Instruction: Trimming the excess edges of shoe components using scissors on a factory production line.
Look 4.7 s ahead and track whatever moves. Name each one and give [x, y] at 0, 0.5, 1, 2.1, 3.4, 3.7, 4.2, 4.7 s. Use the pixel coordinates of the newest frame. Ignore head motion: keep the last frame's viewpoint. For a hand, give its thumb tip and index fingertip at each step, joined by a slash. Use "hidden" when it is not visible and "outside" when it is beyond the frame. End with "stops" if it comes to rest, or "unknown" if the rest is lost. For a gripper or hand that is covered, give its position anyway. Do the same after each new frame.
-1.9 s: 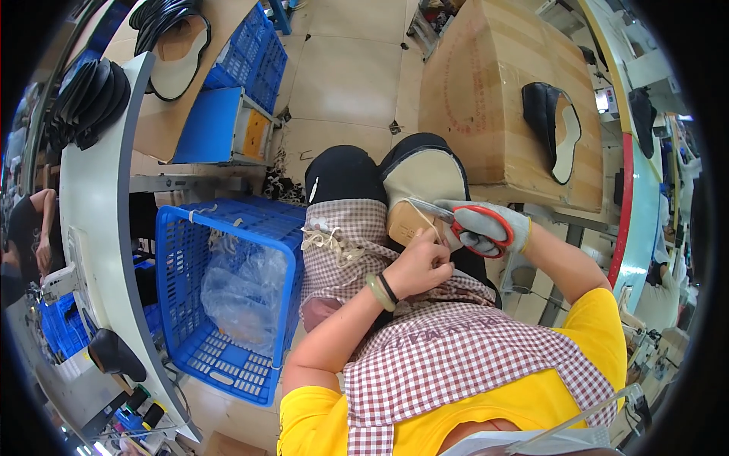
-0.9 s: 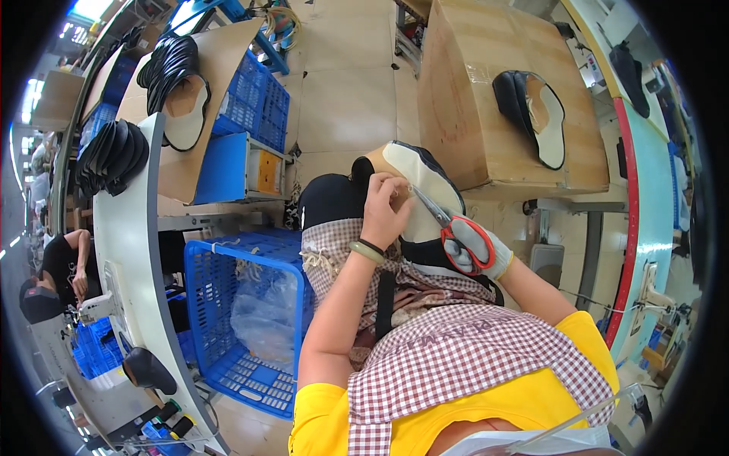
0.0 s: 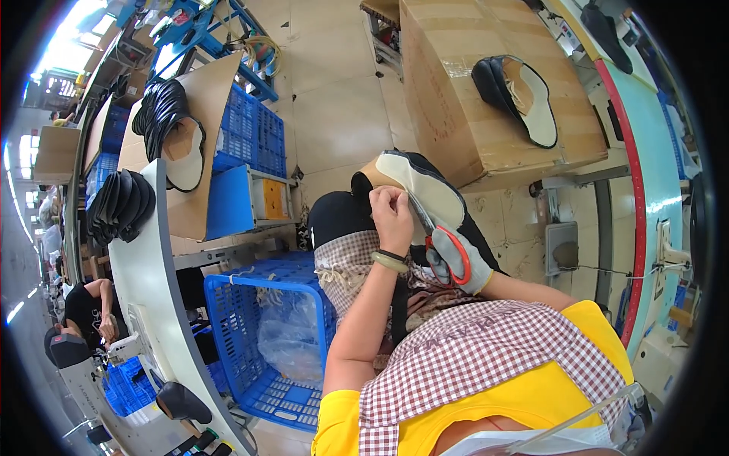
red-handled scissors: [435, 234] [435, 226] [429, 213] [403, 204] [423, 188] [415, 187] [399, 188] [401, 191]
black shoe upper with cream and tan lining: [412, 192] [411, 193] [398, 196] [394, 188] [396, 192] [395, 191] [392, 188] [394, 185]
thin cream lining strip: [404, 194] [399, 194] [392, 193] [388, 201] [373, 200] [374, 201] [377, 203] [363, 185]
left hand: [403, 195]/[401, 196] [396, 198]/[396, 199] [394, 200]/[394, 203] [392, 209]/[391, 215] [369, 206]/[371, 208] [372, 204]/[372, 209] [376, 206]/[375, 212] [355, 172]/[356, 177]
right hand: [438, 233]/[433, 247] [436, 227]/[425, 213] [433, 209]/[420, 201] [408, 184]/[405, 208] [423, 172]/[423, 195] [413, 166]/[411, 192] [392, 169]/[391, 194] [395, 172]/[397, 197]

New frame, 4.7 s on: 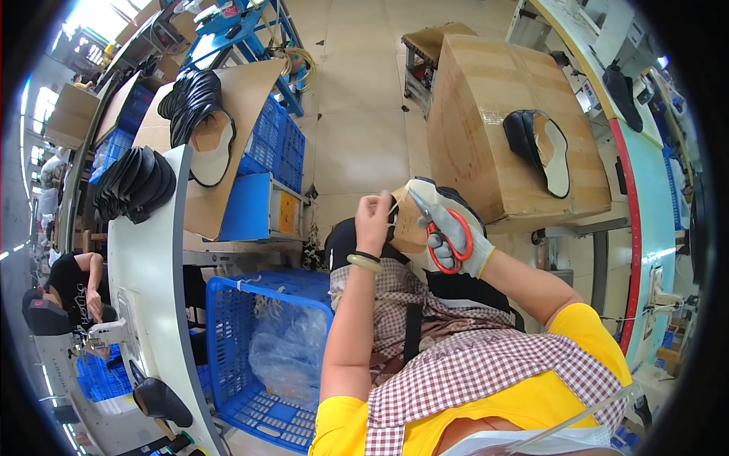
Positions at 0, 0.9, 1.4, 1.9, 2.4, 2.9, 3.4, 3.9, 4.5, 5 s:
red-handled scissors: [433, 222] [420, 241] [424, 263] [434, 264] [478, 245] [493, 256] [519, 204] [536, 194] [595, 201] [572, 177]
black shoe upper with cream and tan lining: [421, 217] [417, 210] [405, 233] [424, 244] [457, 269] [470, 264] [463, 235] [488, 211] [557, 168] [540, 150]
thin cream lining strip: [393, 212] [384, 227] [392, 248] [315, 272] hidden hidden hidden hidden hidden hidden
left hand: [388, 198]/[387, 203] [379, 228]/[382, 231] [403, 272]/[403, 273] [310, 276]/[298, 261] [449, 298]/[456, 265] [455, 260]/[461, 233] [413, 246]/[413, 236] [428, 203]/[431, 198] [452, 188]/[447, 165] [384, 241]/[387, 235]
right hand: [432, 204]/[427, 228] [428, 231]/[408, 247] [431, 252]/[418, 272] [444, 259]/[421, 273] [486, 254]/[460, 249] [490, 230]/[479, 223] [507, 225]/[508, 198] [522, 201]/[533, 179] [579, 187]/[591, 177] [564, 174]/[574, 173]

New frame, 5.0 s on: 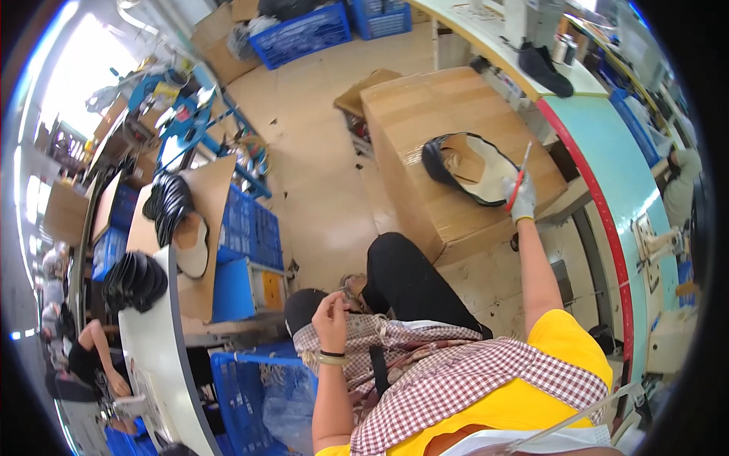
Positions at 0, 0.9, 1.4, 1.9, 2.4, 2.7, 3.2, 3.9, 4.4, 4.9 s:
red-handled scissors: [519, 179] [511, 193] [508, 195] [513, 186] [562, 169] [533, 156] [467, 205] [361, 239] [412, 234] [408, 222]
black shoe upper with cream and tan lining: [190, 244] [190, 244] [190, 244] [190, 244] [190, 244] [190, 244] [203, 236] [342, 298] [370, 276] [374, 271]
left hand: [341, 297]/[344, 292] [473, 165]/[474, 162] [462, 167]/[461, 160] [389, 245]/[384, 238] [260, 302]/[259, 303] [238, 288]/[227, 290] [213, 255]/[211, 259] [345, 249]/[340, 235] [339, 285]/[351, 277] [320, 289]/[342, 273]
right hand: [510, 179]/[522, 173] [503, 195]/[515, 186] [500, 198]/[513, 187] [503, 188]/[512, 180] [563, 154]/[563, 146] [528, 144]/[530, 119] [458, 209]/[451, 182] [352, 255]/[348, 223] [396, 245]/[396, 224] [402, 223]/[409, 206]

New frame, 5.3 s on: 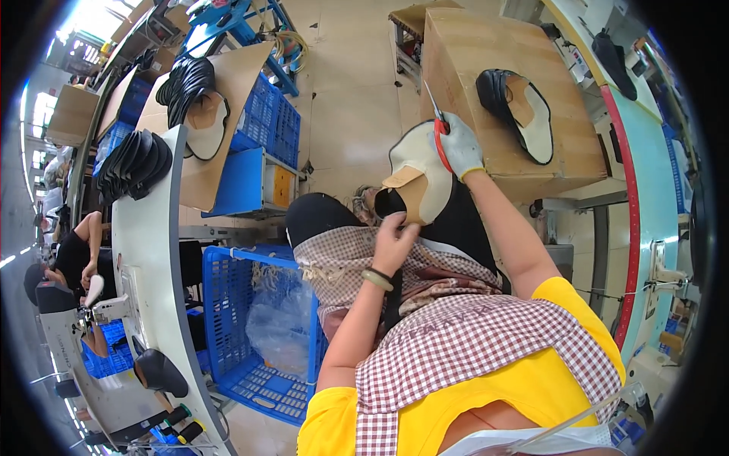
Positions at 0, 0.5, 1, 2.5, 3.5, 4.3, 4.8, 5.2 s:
red-handled scissors: [440, 127] [458, 172] [450, 237] [432, 244] [448, 244] [451, 245] [464, 240] [470, 235]
black shoe upper with cream and tan lining: [418, 177] [376, 185] [389, 177] [394, 180] [405, 201] [402, 204] [404, 208] [407, 212]
thin cream lining strip: hidden hidden hidden [404, 219] [421, 244] [407, 217] [423, 227] [434, 232]
left hand: [409, 226]/[404, 215] [390, 208]/[388, 219] [385, 211]/[384, 208] [406, 231]/[409, 230] [420, 273]/[419, 272] [410, 221]/[401, 218] [426, 234]/[423, 236] [434, 243]/[432, 247]
right hand: [435, 128]/[441, 115] [446, 184]/[448, 160] [455, 235]/[430, 225] [441, 235]/[420, 231] [451, 235]/[437, 228] [456, 245]/[444, 234] [465, 240]/[454, 232] [468, 235]/[461, 230]

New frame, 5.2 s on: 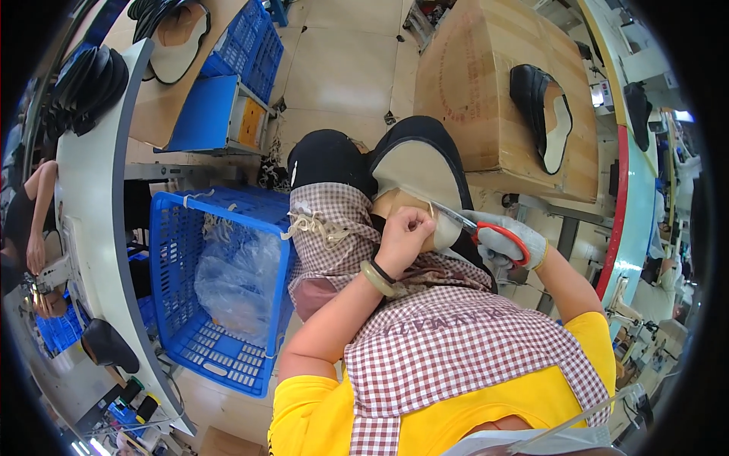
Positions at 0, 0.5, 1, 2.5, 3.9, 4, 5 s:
red-handled scissors: [477, 229] [483, 221] [479, 218] [464, 193] [454, 207] [454, 206] [459, 186]
black shoe upper with cream and tan lining: [418, 188] [418, 188] [419, 188] [431, 179] [434, 175] [433, 175] [428, 180]
thin cream lining strip: [432, 212] [434, 211] [436, 211] [420, 169] [422, 173] [421, 172] [414, 176]
left hand: [430, 224]/[427, 227] [437, 228]/[433, 228] [438, 227]/[435, 226] [425, 171]/[420, 166] [422, 179]/[422, 184] [422, 179]/[422, 184] [410, 154]/[410, 172]
right hand: [481, 231]/[464, 218] [496, 211]/[464, 215] [485, 213]/[465, 212] [477, 193]/[457, 211] [457, 208]/[447, 191] [458, 207]/[447, 191] [460, 186]/[447, 183]

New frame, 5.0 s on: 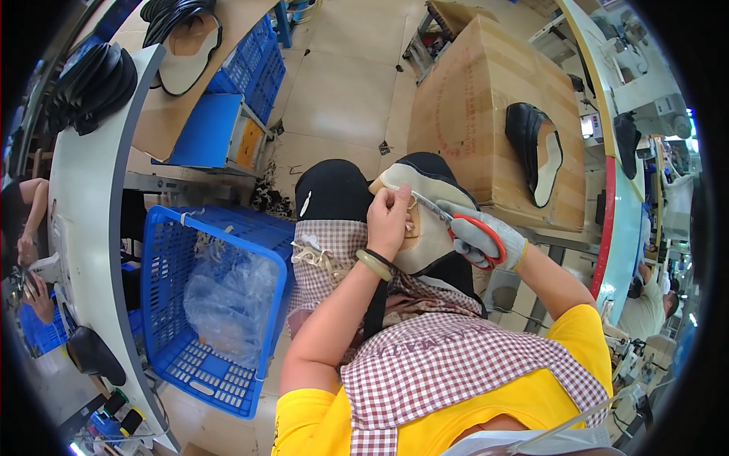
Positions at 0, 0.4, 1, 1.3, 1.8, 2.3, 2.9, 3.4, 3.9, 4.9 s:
red-handled scissors: [453, 221] [455, 218] [436, 208] [423, 207] [424, 204] [417, 214] [407, 233] [436, 241] [450, 235] [493, 235]
black shoe upper with cream and tan lining: [424, 214] [423, 214] [419, 215] [415, 214] [410, 212] [401, 210] [372, 187] [411, 203] [432, 216] [514, 281]
thin cream lining strip: [410, 210] [411, 212] [410, 209] [401, 199] [378, 182] [371, 202] [365, 208] [408, 234] [423, 276] hidden
left hand: [407, 189]/[407, 206] [412, 198]/[413, 204] [416, 209]/[415, 214] [410, 214]/[408, 220] [379, 180]/[372, 190] [369, 195]/[373, 206] [363, 221]/[370, 227] [412, 253]/[418, 259] [409, 293]/[415, 296] [495, 296]/[510, 289]
right hand: [455, 222]/[441, 218] [455, 217]/[442, 218] [437, 198]/[427, 206] [423, 201]/[413, 199] [424, 203]/[413, 192] [423, 210]/[406, 212] [426, 231]/[390, 214] [453, 232]/[417, 229] [473, 225]/[450, 247] [484, 217]/[468, 192]

